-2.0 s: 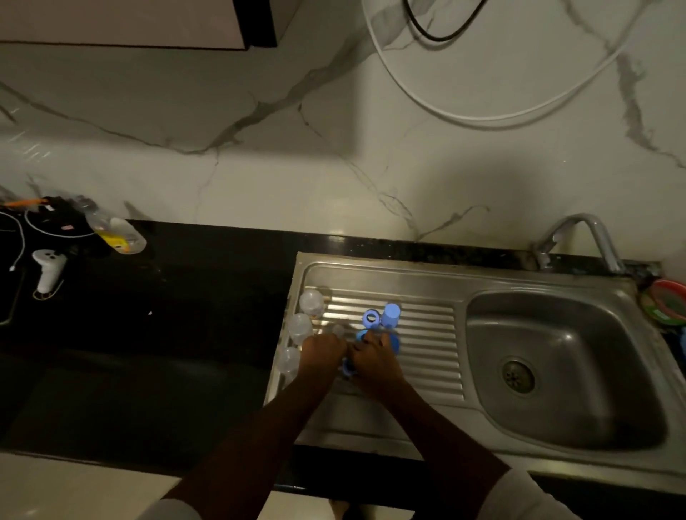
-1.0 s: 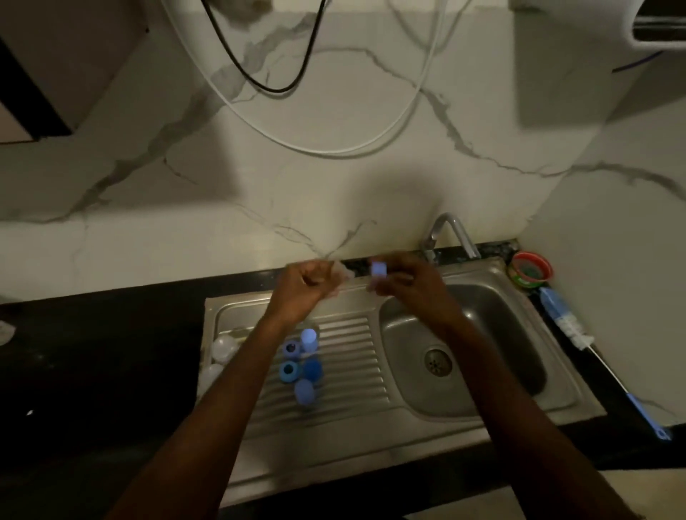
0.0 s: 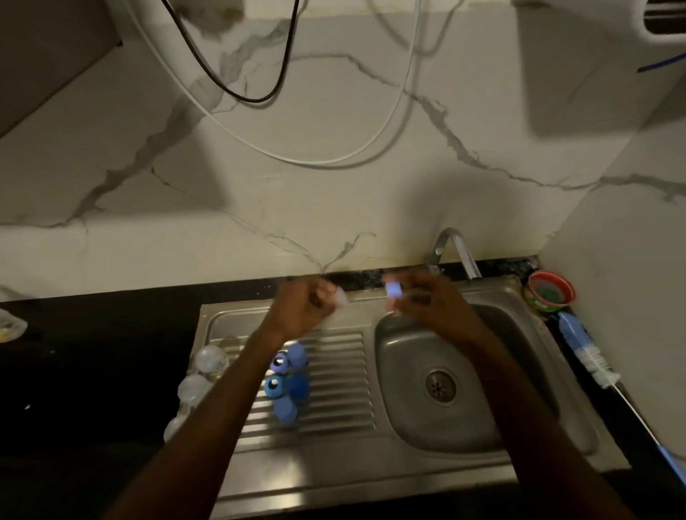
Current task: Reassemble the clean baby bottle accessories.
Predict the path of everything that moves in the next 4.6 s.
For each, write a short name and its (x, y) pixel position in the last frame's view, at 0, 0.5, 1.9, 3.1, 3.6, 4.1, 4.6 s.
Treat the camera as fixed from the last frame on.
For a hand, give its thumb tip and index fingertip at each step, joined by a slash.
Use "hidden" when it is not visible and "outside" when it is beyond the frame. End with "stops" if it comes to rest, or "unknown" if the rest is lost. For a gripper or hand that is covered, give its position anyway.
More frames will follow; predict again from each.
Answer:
clear silicone nipple: (339, 297) (332, 311) (333, 302) (330, 359) (339, 349) (357, 350) (348, 352)
periwinkle screw ring: (393, 289) (386, 318) (385, 299) (347, 357) (354, 347) (349, 350) (339, 348)
left hand: (333, 302)/(331, 289) (327, 315)/(324, 313) (322, 302)/(323, 303) (331, 361)/(325, 361) (333, 348)/(336, 346) (343, 354)/(345, 342) (339, 348)/(338, 342)
right hand: (390, 302)/(386, 288) (378, 323)/(377, 315) (380, 309)/(379, 294) (340, 368)/(344, 348) (351, 357)/(356, 336) (344, 361)/(355, 340) (340, 360)/(345, 341)

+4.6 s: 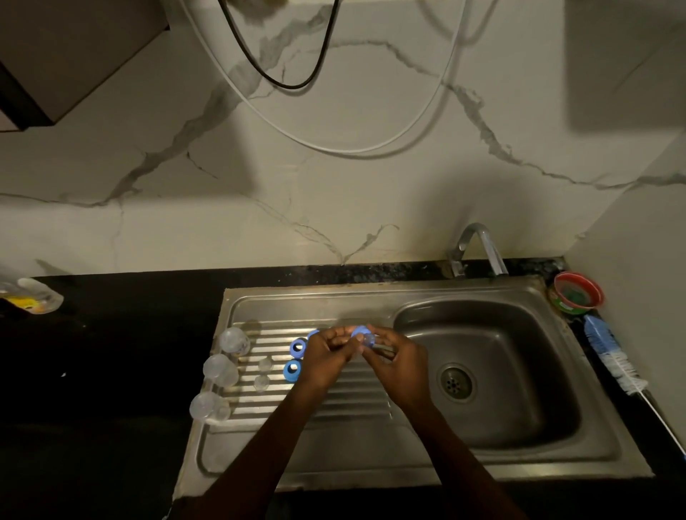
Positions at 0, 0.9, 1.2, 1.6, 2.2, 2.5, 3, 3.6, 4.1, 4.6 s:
clear silicone nipple: (371, 340) (373, 339) (369, 338) (372, 327) hidden hidden hidden hidden (501, 209) (463, 261)
periwinkle screw ring: (362, 336) (361, 338) (361, 338) (361, 325) (378, 356) (324, 357) (297, 370) (407, 292) (501, 206) (455, 203)
short clear baby bottle: (209, 406) (209, 406) (209, 406) (209, 406) (209, 406) (207, 405) (205, 402) (331, 317) (336, 200) (337, 225)
left hand: (362, 335)/(361, 330) (363, 338)/(360, 347) (365, 338)/(366, 338) (350, 320)/(352, 327) (284, 360)/(279, 344) (245, 367)/(222, 347) (218, 409)/(193, 397) (337, 306)/(335, 299) (310, 198)/(348, 204) (313, 221)/(319, 212)
right hand: (363, 347)/(369, 329) (374, 335)/(377, 341) (374, 335)/(373, 336) (354, 329)/(354, 316) (377, 364)/(378, 360) (321, 365)/(320, 353) (294, 380)/(295, 370) (407, 294)/(401, 287) (492, 213)/(477, 187) (459, 207)/(445, 189)

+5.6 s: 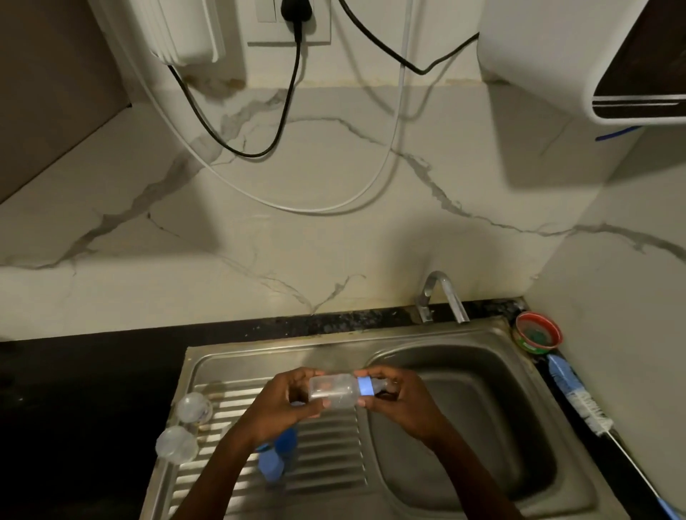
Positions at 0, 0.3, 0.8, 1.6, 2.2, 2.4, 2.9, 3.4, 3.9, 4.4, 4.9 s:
clear silicone nipple: (381, 386) hidden hidden hidden hidden hidden hidden hidden (310, 258) (341, 369) hidden
periwinkle screw ring: (366, 386) (359, 388) (355, 391) (338, 394) (231, 427) (233, 412) (267, 375) (301, 340) (290, 267) (327, 369) hidden
short clear baby bottle: (333, 390) (334, 386) (332, 391) (315, 396) (201, 437) (199, 416) (266, 377) (270, 341) (255, 284) (296, 372) (304, 384)
periwinkle bottle cap: (270, 464) (270, 464) (270, 464) (270, 464) (262, 466) (284, 467) (408, 410) (375, 336) (479, 246) (372, 372) (350, 380)
left hand: (328, 402)/(327, 374) (342, 404)/(345, 369) (335, 403)/(339, 368) (318, 407)/(320, 375) (220, 449)/(207, 416) (214, 417)/(203, 397) (272, 391)/(276, 360) (284, 352)/(272, 329) (261, 288)/(262, 278) (303, 379)/(292, 365) (312, 392)/(302, 384)
right hand: (359, 397)/(358, 370) (351, 373)/(356, 379) (357, 366)/(356, 400) (333, 388)/(335, 402) (256, 477)/(255, 474) (283, 462)/(282, 468) (386, 383)/(386, 384) (376, 356)/(367, 339) (429, 278)/(409, 257) (370, 377)/(371, 360) (353, 385)/(352, 366)

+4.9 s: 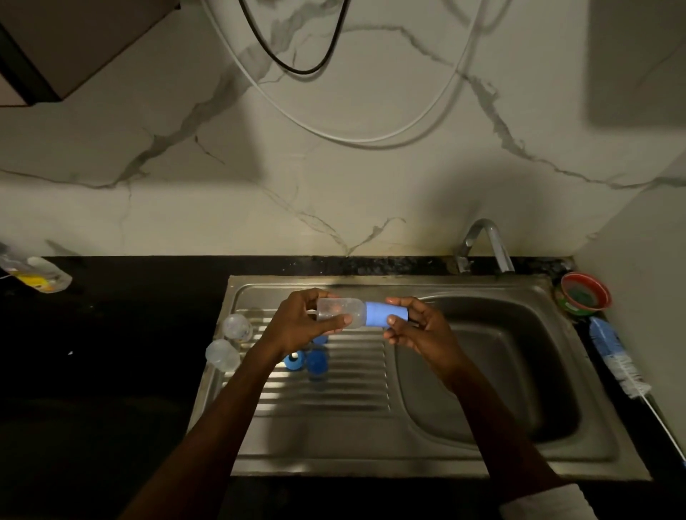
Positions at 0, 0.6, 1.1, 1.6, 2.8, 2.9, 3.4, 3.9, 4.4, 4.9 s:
short clear baby bottle: (341, 312) (317, 332) (184, 352) (153, 367) stops
periwinkle bottle cap: (386, 314) (343, 304) (143, 345) (128, 356) stops
clear silicone nipple: (262, 370) (262, 370) (262, 370) hidden hidden hidden (264, 357) (272, 246) (333, 238) (338, 289)
bright blue screw ring: (295, 359) (295, 359) (295, 359) (295, 359) (295, 359) (295, 359) (294, 344) (493, 207) (412, 223) (387, 306)
left hand: (349, 319)/(339, 313) (327, 340)/(324, 313) (178, 363)/(158, 348) (146, 373)/(129, 357) (267, 366)/(272, 350) (262, 363)/(267, 348) (260, 353)/(261, 357) (275, 226)/(268, 234) (329, 226)/(336, 229) (335, 284)/(333, 290)
right hand: (389, 318)/(388, 301) (341, 313)/(349, 285) (253, 342)/(252, 332) (232, 366)/(229, 364) (301, 369)/(298, 361) (301, 376)/(297, 367) (292, 352)/(291, 345) (467, 214)/(441, 202) (416, 228)/(408, 228) (385, 310)/(385, 301)

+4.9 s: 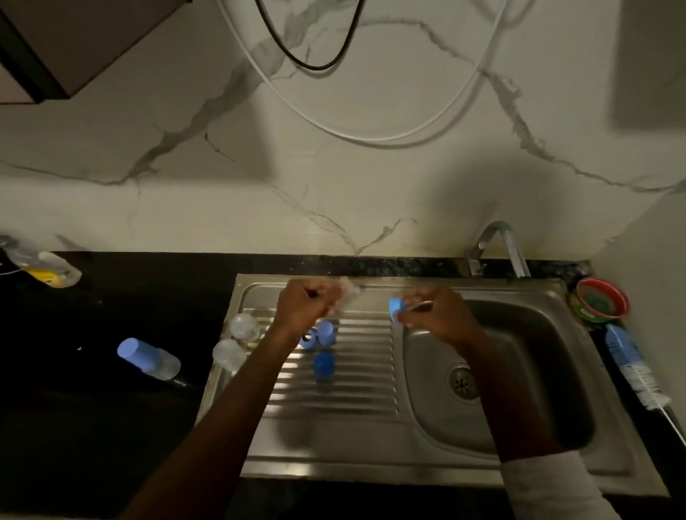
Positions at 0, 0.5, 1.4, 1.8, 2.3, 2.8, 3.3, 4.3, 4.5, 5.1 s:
clear silicone nipple: (347, 292) (349, 327) (385, 332) (378, 334) (370, 337) (367, 340) (344, 347) (345, 357) hidden hidden
bright blue screw ring: (397, 310) (385, 341) (371, 328) (366, 328) (358, 332) (357, 335) (337, 336) (351, 353) (359, 341) (409, 376)
clear baby bottle: (229, 355) (229, 355) (229, 355) (229, 355) (229, 355) (229, 355) (229, 355) (231, 357) (259, 352) (291, 326)
left hand: (345, 287)/(342, 294) (351, 325)/(346, 327) (375, 326)/(369, 344) (371, 324)/(366, 338) (358, 327)/(357, 336) (358, 330)/(360, 342) (339, 336)/(342, 349) (236, 367)/(217, 345) (255, 348)/(243, 322) (300, 340)/(297, 310)
right hand: (396, 315)/(396, 306) (381, 353)/(386, 335) (370, 339)/(380, 325) (376, 330)/(372, 332) (370, 335)/(371, 341) (369, 338)/(372, 344) (337, 347)/(339, 346) (333, 365)/(338, 348) (342, 351)/(347, 335) (403, 386)/(412, 376)

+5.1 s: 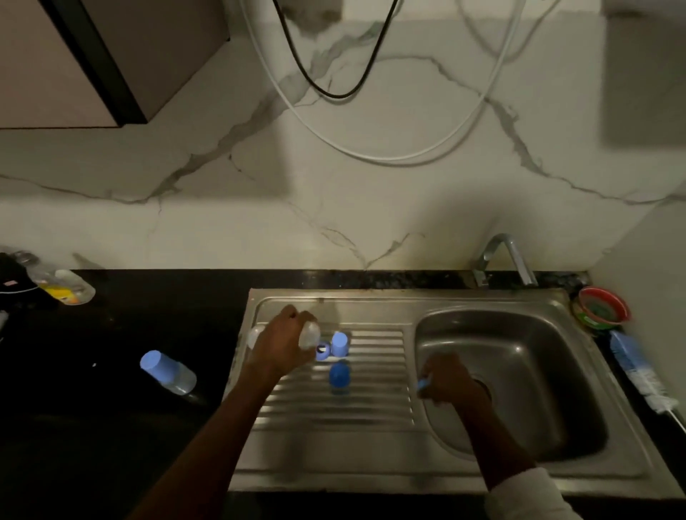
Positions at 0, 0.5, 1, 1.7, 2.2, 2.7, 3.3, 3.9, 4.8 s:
clear silicone nipple: hidden hidden (491, 237) (416, 338) (416, 339) (416, 341) hidden hidden (303, 361)
bright blue screw ring: (423, 384) (414, 344) (491, 235) (403, 337) (407, 347) (402, 338) (394, 339) (346, 360) (289, 368)
clear baby bottle: (309, 336) (325, 329) (330, 237) (371, 338) (379, 338) (372, 332) (366, 336) (315, 360) (273, 375)
deep blue bottle cap: (340, 375) (340, 375) (340, 375) (340, 375) (340, 375) (340, 375) (340, 375) (340, 375) (360, 362)
left hand: (321, 348)/(315, 319) (338, 337)/(331, 312) (325, 247)/(337, 249) (358, 343)/(355, 327) (369, 346)/(366, 312) (361, 341)/(358, 308) (355, 344)/(351, 314) (312, 374)/(306, 348) (296, 373)/(286, 359)
right hand: (421, 393)/(428, 383) (410, 346)/(403, 329) (471, 251)/(449, 230) (397, 351)/(399, 324) (411, 322)/(395, 356) (411, 322)/(396, 337) (400, 335)/(392, 335) (340, 348)/(346, 365) (355, 365)/(357, 346)

